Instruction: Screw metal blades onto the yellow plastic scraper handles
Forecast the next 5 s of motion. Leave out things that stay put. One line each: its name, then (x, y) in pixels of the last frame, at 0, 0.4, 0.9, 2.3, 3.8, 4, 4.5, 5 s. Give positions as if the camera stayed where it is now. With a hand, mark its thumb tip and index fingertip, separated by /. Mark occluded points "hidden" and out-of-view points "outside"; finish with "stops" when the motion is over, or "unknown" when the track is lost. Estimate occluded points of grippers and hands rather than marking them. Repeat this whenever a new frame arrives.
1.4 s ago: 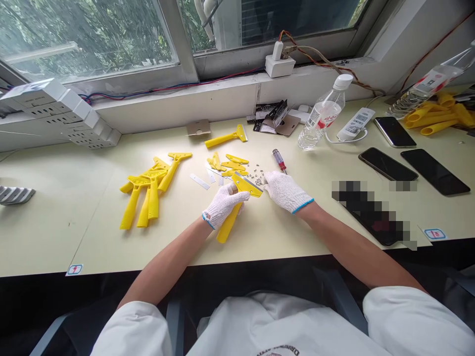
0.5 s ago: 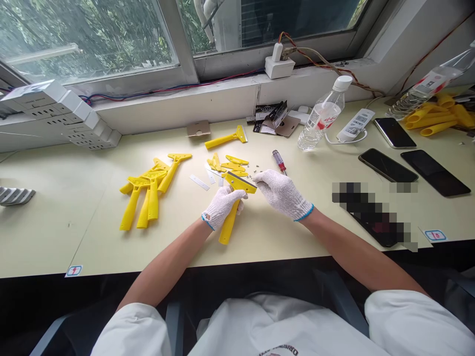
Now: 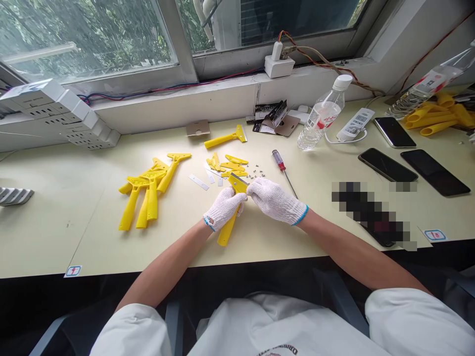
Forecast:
yellow scraper with metal blade: (232, 214) (233, 219) (234, 221) (239, 204) (248, 186) (248, 186) (230, 197) (231, 197)
left hand: (247, 198)/(240, 207) (250, 201)/(245, 203) (250, 202)/(245, 204) (252, 202)/(244, 185) (238, 199)/(246, 188) (238, 199)/(247, 189) (238, 188)/(231, 176) (240, 184)/(232, 174)
right hand: (253, 193)/(249, 197) (252, 194)/(249, 195) (254, 194)/(250, 195) (256, 201)/(259, 199) (256, 186)/(256, 188) (256, 186)/(258, 188) (258, 186)/(249, 172) (260, 183)/(258, 175)

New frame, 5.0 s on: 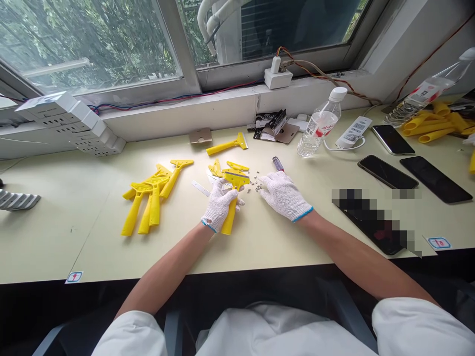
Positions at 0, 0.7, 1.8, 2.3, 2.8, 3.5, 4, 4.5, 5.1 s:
yellow scraper with metal blade: (232, 203) (234, 204) (236, 209) (238, 211) (239, 216) stops
left hand: (241, 191)/(233, 180) (243, 192)/(235, 183) (247, 197)/(239, 187) (250, 200)/(243, 189) (252, 206)/(250, 193) stops
right hand: (261, 189)/(259, 181) (260, 187)/(261, 189) (260, 181)/(256, 181) (258, 184)/(255, 185) (258, 188)/(252, 188) (262, 190)/(258, 190) (258, 190)/(253, 193) (260, 191)/(256, 191) (261, 192)/(257, 189)

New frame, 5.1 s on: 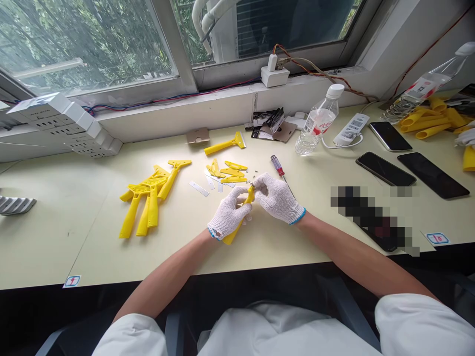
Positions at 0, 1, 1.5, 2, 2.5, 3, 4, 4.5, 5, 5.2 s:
screwdriver with clear purple and red handle: (281, 173) (281, 173) (281, 173) (281, 173) (281, 173) (281, 173) (282, 173) (286, 167) (309, 157) (305, 160)
left hand: (252, 206)/(251, 193) (252, 204)/(250, 191) (252, 205)/(250, 191) (252, 204)/(250, 192) (252, 207)/(249, 194) (255, 204)/(249, 195) (246, 198)/(241, 189) (247, 197)/(240, 190) (247, 196)/(242, 190) (247, 198)/(244, 188)
right hand: (260, 192)/(256, 189) (257, 189)/(256, 188) (255, 191)/(254, 189) (252, 190)/(252, 186) (251, 193)/(248, 190) (252, 194)/(248, 191) (278, 176)/(283, 166) (282, 168)/(277, 156) (315, 144)/(307, 149) (313, 147)/(305, 153)

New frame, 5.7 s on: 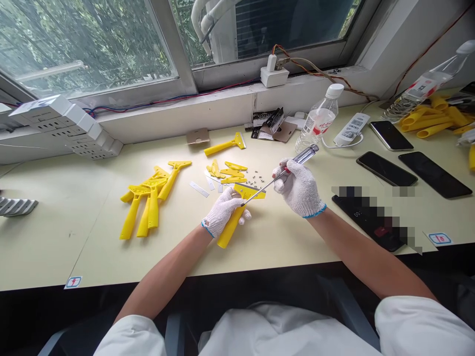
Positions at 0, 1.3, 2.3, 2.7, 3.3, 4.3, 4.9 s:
left hand: (247, 201)/(246, 191) (245, 202)/(244, 189) (245, 198)/(243, 191) (242, 192)/(241, 190) (242, 195)/(240, 190) stops
right hand: (287, 161)/(283, 165) (296, 167)/(295, 167) (292, 167)/(292, 168) (294, 166)/(294, 166) (291, 169)/(291, 169) stops

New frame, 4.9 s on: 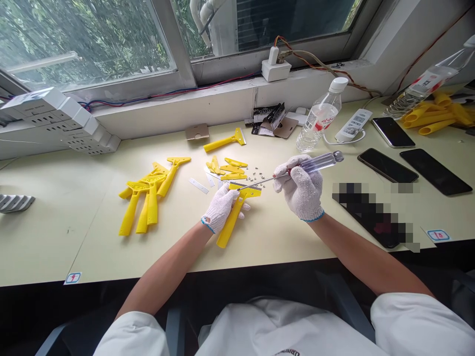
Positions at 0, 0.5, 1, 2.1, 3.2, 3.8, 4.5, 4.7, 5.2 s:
screwdriver with clear purple and red handle: (290, 172) (292, 169) (292, 172) (295, 197) (293, 179) (293, 180) (292, 174) stops
right hand: (292, 167)/(290, 167) (292, 163)/(291, 164) (292, 166)/(292, 167) (286, 206)/(287, 200) (275, 195)/(346, 150) (314, 182)/(326, 160) (307, 175)/(318, 147) (306, 176)/(330, 143) (296, 176)/(315, 148)

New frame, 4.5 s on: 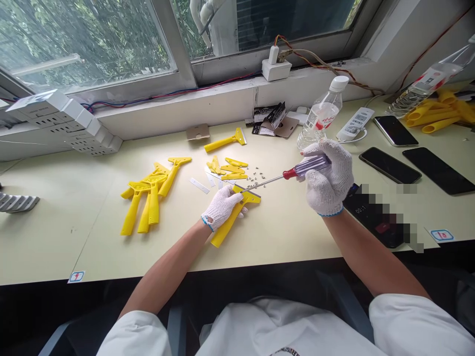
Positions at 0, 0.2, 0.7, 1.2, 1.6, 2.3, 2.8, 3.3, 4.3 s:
screwdriver with clear purple and red handle: (292, 173) (290, 172) (290, 172) (289, 174) (290, 175) (290, 176) (289, 184) stops
right hand: (307, 174)/(318, 145) (306, 175)/(330, 142) (296, 175)/(315, 147) (307, 176)/(331, 142) (305, 183)/(325, 153) (307, 184)/(331, 148) (293, 193)/(317, 167) (290, 189)/(321, 163) (305, 195)/(324, 164)

